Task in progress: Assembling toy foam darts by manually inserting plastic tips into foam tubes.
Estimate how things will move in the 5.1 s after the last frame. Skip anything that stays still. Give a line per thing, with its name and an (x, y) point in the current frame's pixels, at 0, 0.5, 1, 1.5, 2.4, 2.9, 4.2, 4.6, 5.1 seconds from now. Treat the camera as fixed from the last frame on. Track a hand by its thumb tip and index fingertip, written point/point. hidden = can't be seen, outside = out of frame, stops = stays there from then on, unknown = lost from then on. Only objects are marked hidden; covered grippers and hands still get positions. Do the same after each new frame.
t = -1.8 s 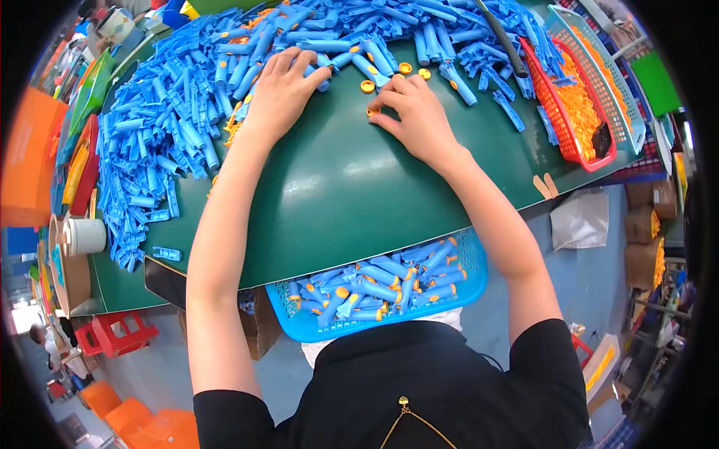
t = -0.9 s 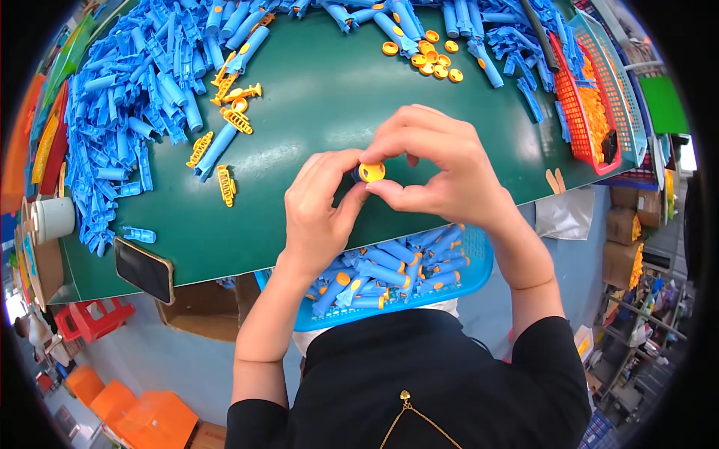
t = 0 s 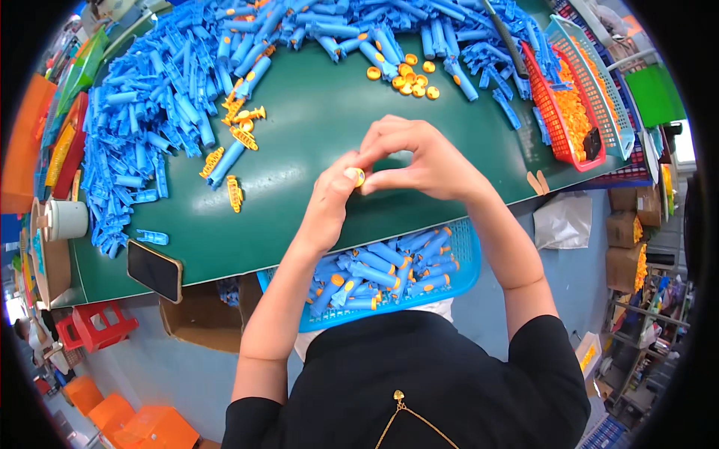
yellow round cap: (354, 177) (392, 249) hidden hidden hidden hidden hidden hidden hidden
blue toy tube: hidden hidden (331, 26) (326, 187) (355, 201) hidden (360, 201) (362, 222) (375, 201)
yellow round cap: hidden (369, 75) (336, 123) (338, 113) (362, 198) (361, 198) (381, 176) (392, 202) (395, 230)
left hand: (352, 164)/(372, 162) (395, 248)/(389, 249) (326, 50)/(324, 38) (330, 196)/(333, 173) (353, 210)/(350, 184) (345, 191)/(370, 185) (375, 220)/(364, 200) (378, 238)/(352, 232) (378, 217)/(354, 214)
right hand: (366, 185)/(362, 169) (378, 78)/(381, 71) (347, 125)/(347, 114) (331, 129)/(345, 107) (362, 206)/(342, 187) (361, 203)/(350, 182) (374, 193)/(360, 170) (392, 212)/(387, 187) (385, 170)/(399, 183)

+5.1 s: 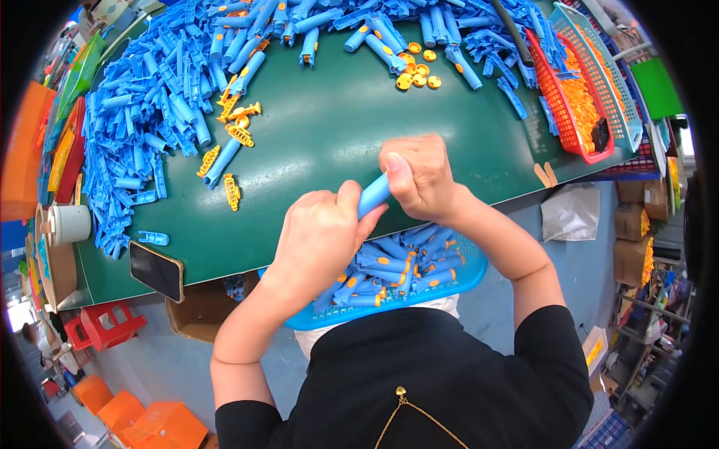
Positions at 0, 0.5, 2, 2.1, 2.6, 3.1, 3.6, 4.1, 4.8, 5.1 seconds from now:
blue toy tube: (374, 195) (380, 253) hidden hidden hidden hidden hidden hidden hidden hidden
yellow round cap: (395, 225) (399, 253) hidden hidden hidden hidden hidden hidden hidden hidden
yellow round cap: hidden (404, 83) (386, 145) (383, 163) (353, 206) (354, 204) (348, 201) hidden hidden hidden
left hand: (377, 212)/(351, 209) (374, 265)/(361, 240) (362, 205)/(348, 189) (366, 205)/(343, 194) (370, 212)/(345, 197) (345, 202)/(371, 204) (341, 199)/(367, 199) (339, 29)/(326, 21) (333, 64)/(332, 30) (355, 70)/(334, 53)
right hand: (382, 164)/(398, 176) (416, 93)/(414, 90) (385, 157)/(394, 133) (378, 180)/(390, 153) (351, 227)/(361, 197) (354, 215)/(357, 187) (350, 195)/(324, 193) (415, 92)/(421, 72) (386, 126)/(388, 110) (382, 130)/(388, 114)

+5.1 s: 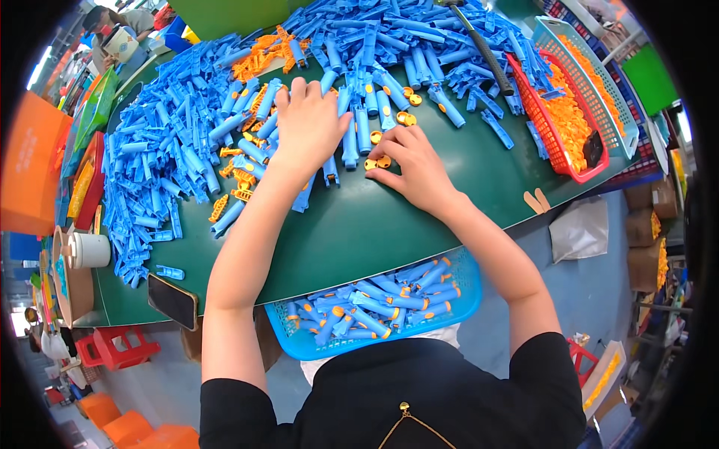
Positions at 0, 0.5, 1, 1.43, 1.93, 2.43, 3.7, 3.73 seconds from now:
blue toy tube: hidden (339, 215) (333, 240) (365, 241) (358, 243) hidden hidden hidden
yellow round cap: hidden hidden (375, 163) (385, 164) (340, 242) (343, 245) hidden hidden
blue toy tube: (304, 193) (304, 193) (304, 193) (304, 193) (304, 193) (304, 193) (317, 175) (323, 182)
left hand: (346, 119)/(327, 104) (340, 230)/(328, 203) (340, 248)/(323, 230) (373, 248)/(366, 230) (368, 253)/(363, 232) (352, 244)/(380, 235) (323, 187)/(308, 173) (328, 198)/(314, 181)
right hand: (374, 175)/(378, 159) (364, 223)/(358, 179) (343, 259)/(334, 231) (390, 172)/(404, 154) (371, 250)/(357, 234) (370, 252)/(359, 238) (376, 174)/(384, 158) (375, 178)/(382, 162)

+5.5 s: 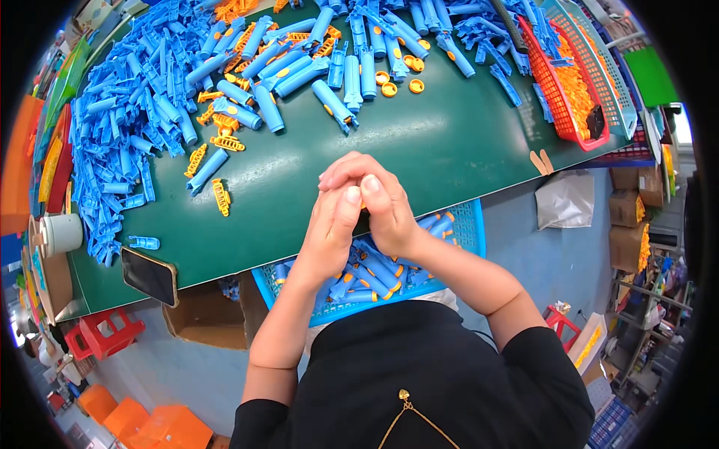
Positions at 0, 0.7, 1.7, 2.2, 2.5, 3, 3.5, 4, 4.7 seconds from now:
blue toy tube: (334, 106) (334, 106) (337, 188) (336, 186) (340, 194) (333, 197) (347, 233) (361, 267) hidden
yellow round cap: hidden hidden (379, 153) (383, 169) (366, 172) (341, 197) (346, 193) (379, 298) hidden
blue toy tube: (267, 108) (267, 108) (267, 108) (267, 108) (267, 108) (267, 108) (267, 108) (267, 108) (340, 177)
left hand: (348, 189)/(370, 188) (371, 209)/(374, 222) (358, 192)/(344, 170) (361, 189)/(338, 176) (365, 194)/(338, 183) (351, 203)/(332, 187) (333, 186)/(366, 177) (313, 169)/(319, 166) (348, 185)/(331, 170)
right hand: (368, 178)/(336, 185) (388, 100)/(393, 84) (384, 159)/(383, 138) (381, 177)/(383, 156) (362, 185)/(363, 158) (343, 213)/(341, 185) (342, 210)/(356, 184) (401, 120)/(400, 104) (393, 152)/(401, 126)

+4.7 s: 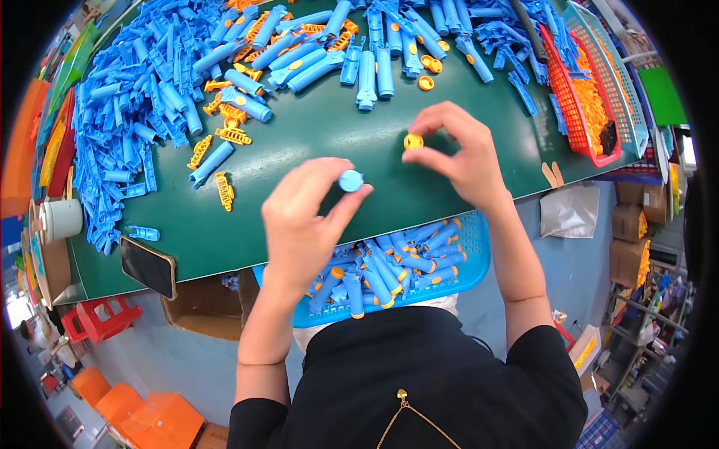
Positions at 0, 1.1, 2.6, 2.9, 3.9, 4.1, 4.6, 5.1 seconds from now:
yellow round cap: (413, 143) (369, 177) hidden hidden hidden hidden hidden hidden
blue toy tube: (366, 80) (366, 80) (370, 179) (366, 183) hidden hidden hidden hidden
yellow round cap: (426, 83) (426, 83) (419, 131) (375, 182) (389, 237) hidden hidden hidden
blue toy tube: (315, 71) (315, 71) (315, 71) (315, 71) (315, 71) (315, 71) (324, 153) (365, 180)
yellow round cap: hidden hidden hidden hidden hidden (435, 65) (424, 125) (377, 176)
left hand: (357, 187)/(341, 171) (350, 167)/(379, 170) (366, 191)/(367, 164) (366, 197)/(367, 168) (388, 221)/(391, 219) (328, 121)/(315, 112) (328, 158)/(316, 136) (367, 196)/(366, 162)
right hand: (404, 155)/(415, 129) (359, 190)/(373, 168) (416, 143)/(424, 123) (376, 197)/(373, 170) (433, 94)/(432, 83) (438, 73)/(446, 58) (427, 137)/(418, 111) (387, 189)/(364, 167)

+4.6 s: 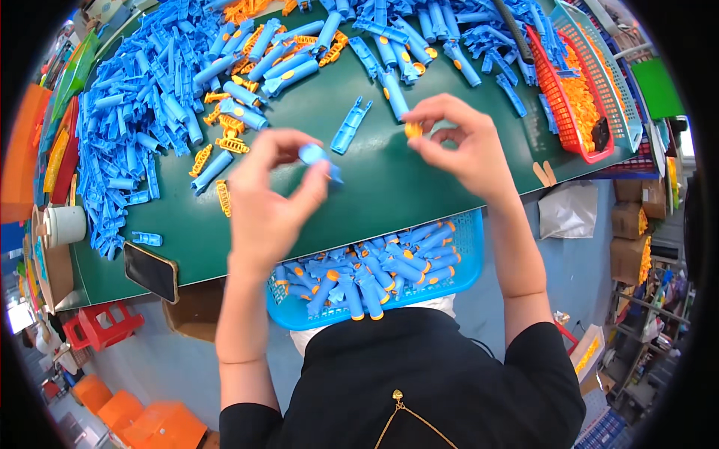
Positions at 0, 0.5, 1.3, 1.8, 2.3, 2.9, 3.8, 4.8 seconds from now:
blue toy tube: (318, 161) (358, 186) (355, 195) (361, 225) (367, 253) hidden hidden hidden
yellow round cap: (413, 131) (369, 181) (364, 193) (363, 191) (392, 251) hidden hidden hidden
blue toy tube: hidden hidden hidden hidden hidden (352, 178) (364, 198) (351, 233)
yellow round cap: hidden hidden hidden hidden hidden (418, 117) (374, 197) (360, 212)
left hand: (321, 166)/(310, 145) (361, 201)/(358, 168) (357, 209)/(362, 176) (354, 182)/(382, 172) (309, 121)/(302, 110) (351, 193)/(343, 160) (358, 213)/(358, 185) (377, 212)/(371, 220)
right hand: (416, 143)/(406, 118) (377, 193)/(355, 172) (380, 196)/(328, 149) (371, 197)/(338, 154) (423, 76)/(423, 66) (418, 126)/(422, 110) (363, 210)/(384, 189) (436, 54)/(436, 47)

